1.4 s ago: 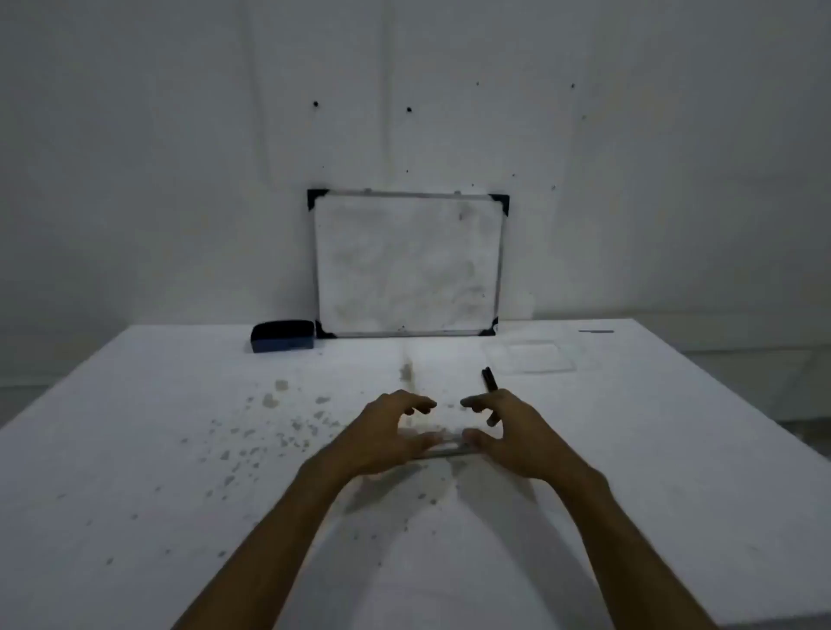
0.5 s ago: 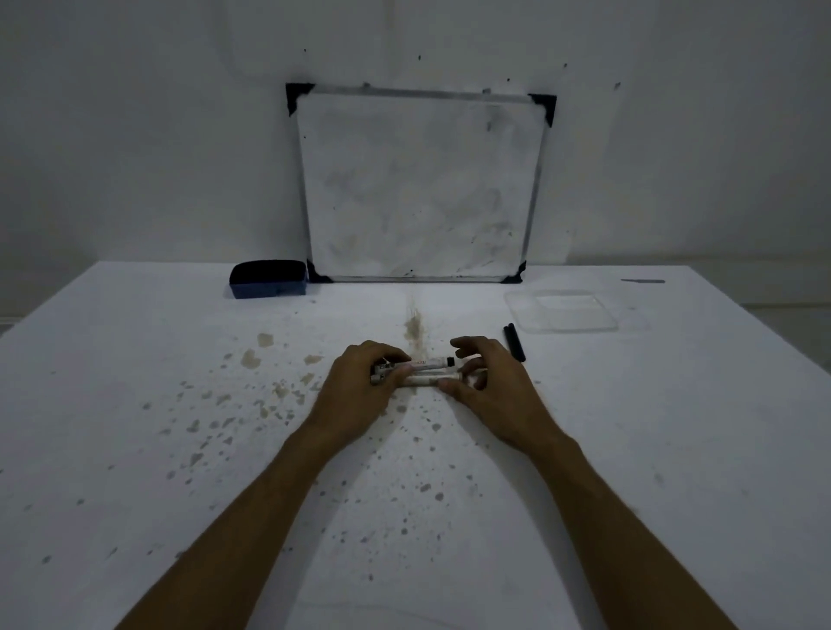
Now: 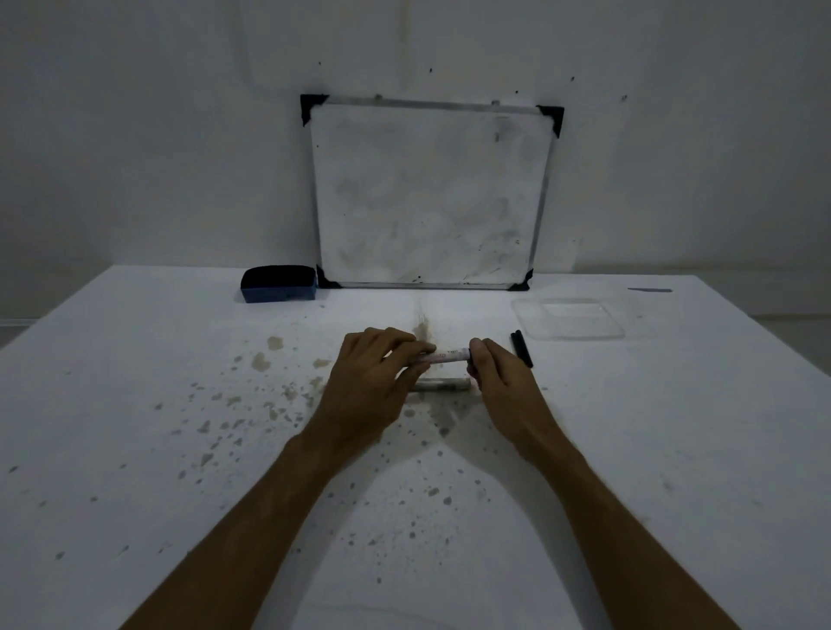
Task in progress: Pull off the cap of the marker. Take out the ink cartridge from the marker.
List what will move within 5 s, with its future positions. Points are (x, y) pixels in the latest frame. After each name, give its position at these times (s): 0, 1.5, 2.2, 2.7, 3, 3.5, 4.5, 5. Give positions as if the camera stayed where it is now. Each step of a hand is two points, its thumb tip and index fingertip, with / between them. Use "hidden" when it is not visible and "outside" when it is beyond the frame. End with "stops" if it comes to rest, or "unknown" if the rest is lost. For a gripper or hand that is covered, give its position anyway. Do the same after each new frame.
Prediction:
white marker with black cap: (439, 356) (424, 370) (420, 370) (418, 368) (394, 338) (457, 353) (393, 333) (433, 371)
small black marker end cap: (470, 353) (512, 356) (463, 375) hidden hidden hidden hidden (464, 375)
black ink cartridge: hidden hidden hidden hidden hidden hidden (469, 361) (489, 346)
left hand: (421, 365)/(420, 346) (413, 356)/(426, 385) (421, 374)/(429, 354) (424, 362)/(416, 332) (408, 338)/(416, 331) (472, 357)/(479, 352) (404, 327)/(416, 333) (428, 383)/(424, 391)
right hand: (473, 342)/(465, 372) (526, 328)/(510, 372) (471, 367)/(472, 366) (455, 354)/(446, 350) (443, 350)/(437, 339) (496, 339)/(458, 337) (461, 342)/(443, 350) (495, 350)/(489, 336)

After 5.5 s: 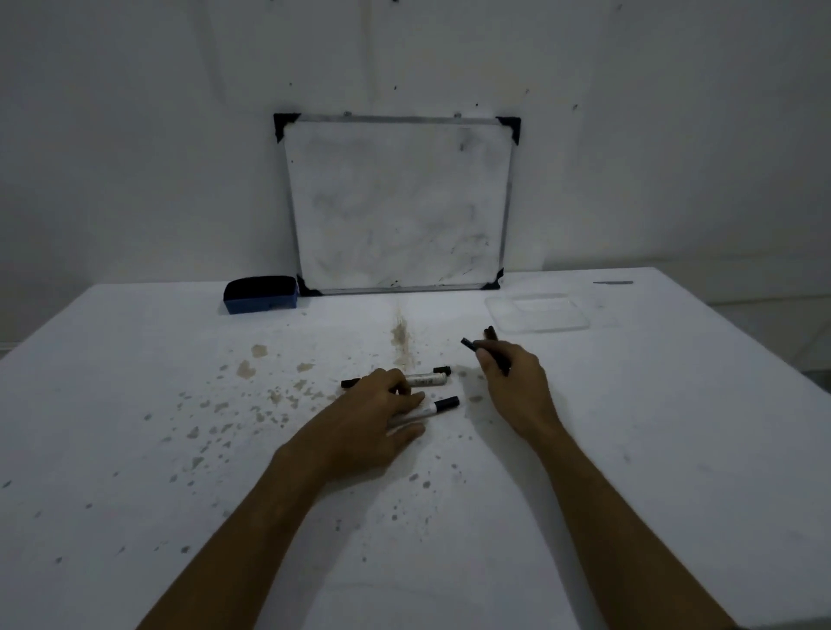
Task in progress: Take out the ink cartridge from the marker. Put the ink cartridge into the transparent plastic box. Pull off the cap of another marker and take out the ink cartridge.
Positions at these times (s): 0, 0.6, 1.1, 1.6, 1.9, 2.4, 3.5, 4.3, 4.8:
white marker with black cap: (418, 413) (424, 418) (424, 418) (424, 418) (424, 418) (405, 376) (429, 394) (392, 358) (398, 367)
black ink cartridge: (483, 349) (579, 291) (534, 306) stops
black ink cartridge: (488, 335) (488, 335) (488, 335) (488, 335) (488, 335) (488, 335) (484, 342) (446, 336) (432, 353)
left hand: (426, 423)/(426, 394) (558, 389)/(554, 372) (564, 389)/(556, 368) (537, 376)/(534, 360) (435, 384)/(433, 358) (386, 353)/(363, 326) (439, 367)/(456, 376) (406, 360)/(408, 333) (411, 367)/(416, 344)
right hand: (484, 351)/(481, 342) (581, 291)/(577, 287) (536, 309)/(534, 305) (550, 323)/(541, 314) (450, 411)/(448, 389) (430, 380)/(427, 383) (491, 346)/(501, 344) (464, 330)/(452, 336) (440, 345)/(426, 337)

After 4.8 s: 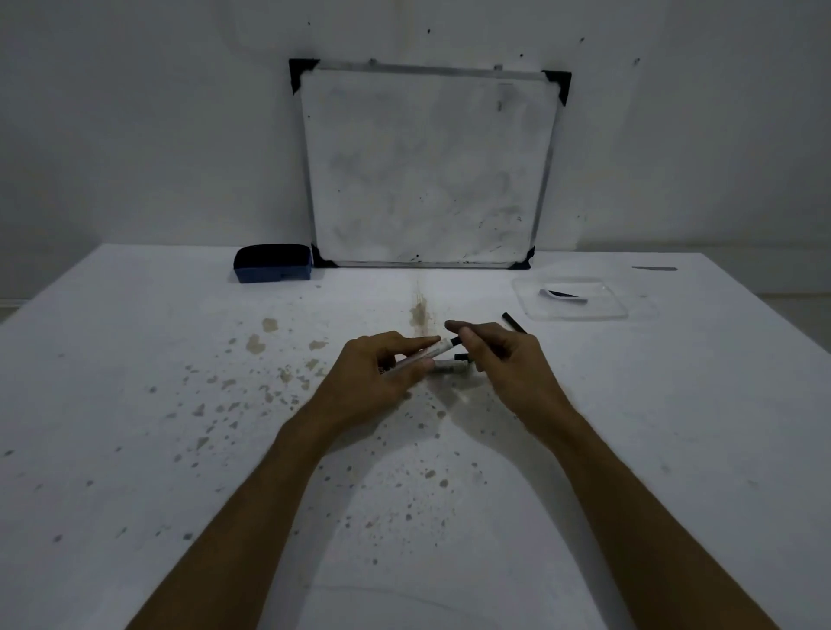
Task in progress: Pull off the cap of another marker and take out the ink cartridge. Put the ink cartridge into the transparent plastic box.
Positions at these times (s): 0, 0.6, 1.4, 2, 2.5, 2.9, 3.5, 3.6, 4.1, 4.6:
white marker with black cap: (418, 356) (415, 349) (420, 356) (433, 354) (396, 333) (312, 289) (318, 285) (319, 294) stops
small black marker end cap: (462, 357) (466, 357) (462, 337) (458, 334) hidden hidden hidden hidden hidden hidden
left hand: (432, 355)/(439, 329) (419, 340)/(427, 315) (433, 352)/(438, 332) (430, 352)/(439, 336) (391, 340)/(393, 325) (311, 302)/(301, 300) (325, 293)/(297, 293) (328, 300)/(294, 293) (426, 367)/(422, 341) (440, 364)/(439, 351)
right hand: (465, 333)/(449, 322) (475, 361)/(463, 348) (475, 331)/(461, 322) (464, 332)/(453, 328) (414, 294)/(405, 299) (390, 309)/(403, 294) (397, 315)/(406, 288) (401, 311)/(407, 288) (463, 327)/(445, 324) (451, 348)/(441, 345)

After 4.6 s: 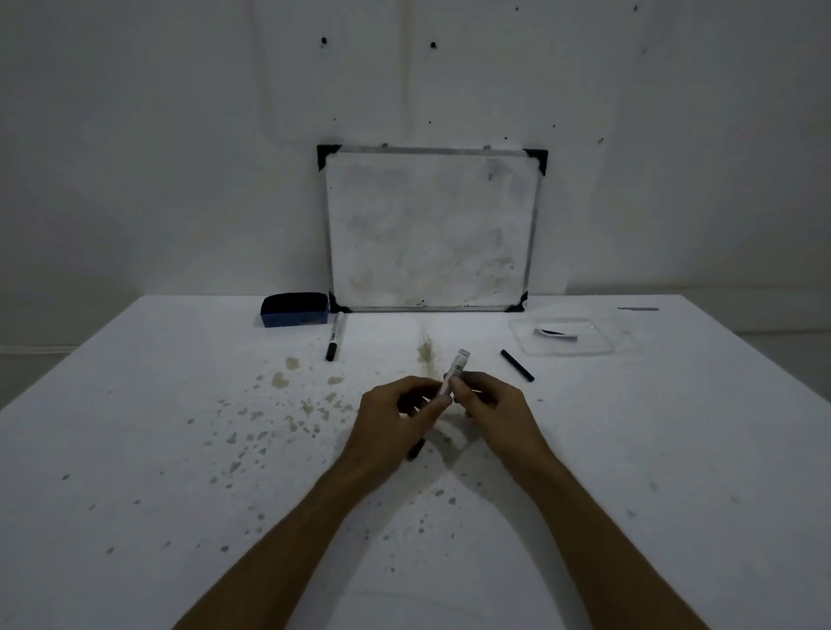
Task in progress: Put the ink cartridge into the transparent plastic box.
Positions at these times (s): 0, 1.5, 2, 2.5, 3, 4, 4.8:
white marker with black cap: (443, 394) (430, 398) (441, 386) (438, 382) (469, 347) (485, 346) (456, 396)
left hand: (446, 392)/(445, 382) (401, 364)/(395, 407) (408, 386)/(398, 391) (399, 364)/(407, 368) (398, 365)/(438, 378) (414, 379)/(438, 386) (408, 374)/(412, 369)
right hand: (455, 378)/(447, 376) (409, 390)/(407, 382) (432, 380)/(431, 368) (428, 374)/(437, 367) (460, 343)/(448, 359) (478, 338)/(465, 354) (446, 398)/(449, 384)

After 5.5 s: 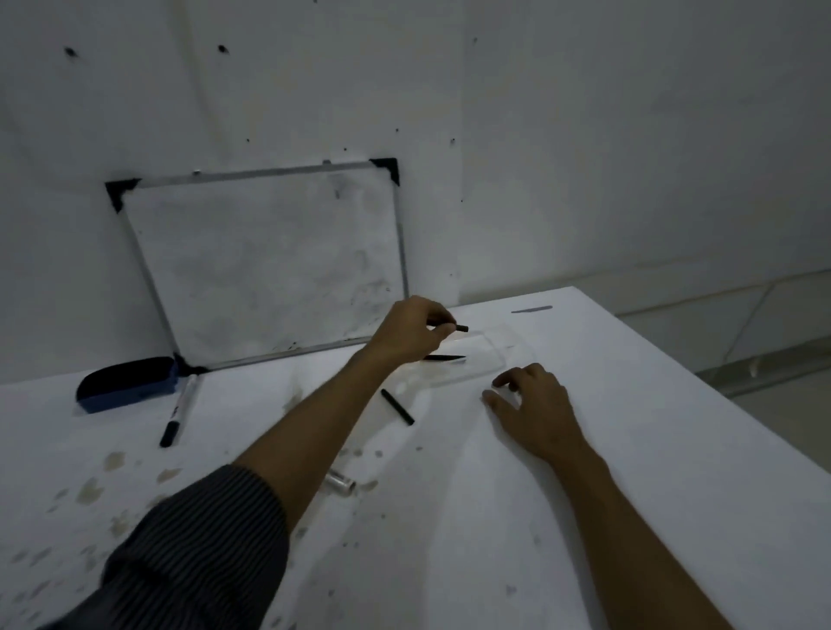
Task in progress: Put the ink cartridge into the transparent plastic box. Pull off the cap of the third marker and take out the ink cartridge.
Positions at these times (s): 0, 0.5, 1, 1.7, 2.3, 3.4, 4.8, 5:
white marker with black cap: (338, 482) (338, 482) (338, 482) (316, 414) (249, 497) (205, 479) (252, 471) (254, 469)
black ink cartridge: (449, 326) (471, 346) (461, 350) stops
black ink cartridge: (397, 407) (397, 407) (397, 407) (372, 392) (329, 405) hidden hidden hidden
left hand: (452, 324)/(451, 322) (468, 342)/(465, 334) (381, 399)/(396, 392) (312, 424)/(317, 408) (253, 450)/(283, 465) (210, 433)/(230, 445) (243, 458)/(257, 482) (241, 459)/(256, 483)
right hand: (488, 395)/(499, 390) (487, 390)/(496, 387) (424, 412)/(433, 407) (380, 404)/(380, 400) (329, 402)/(333, 397) (243, 482)/(253, 467) (264, 441)/(264, 431) (266, 441)/(266, 429)

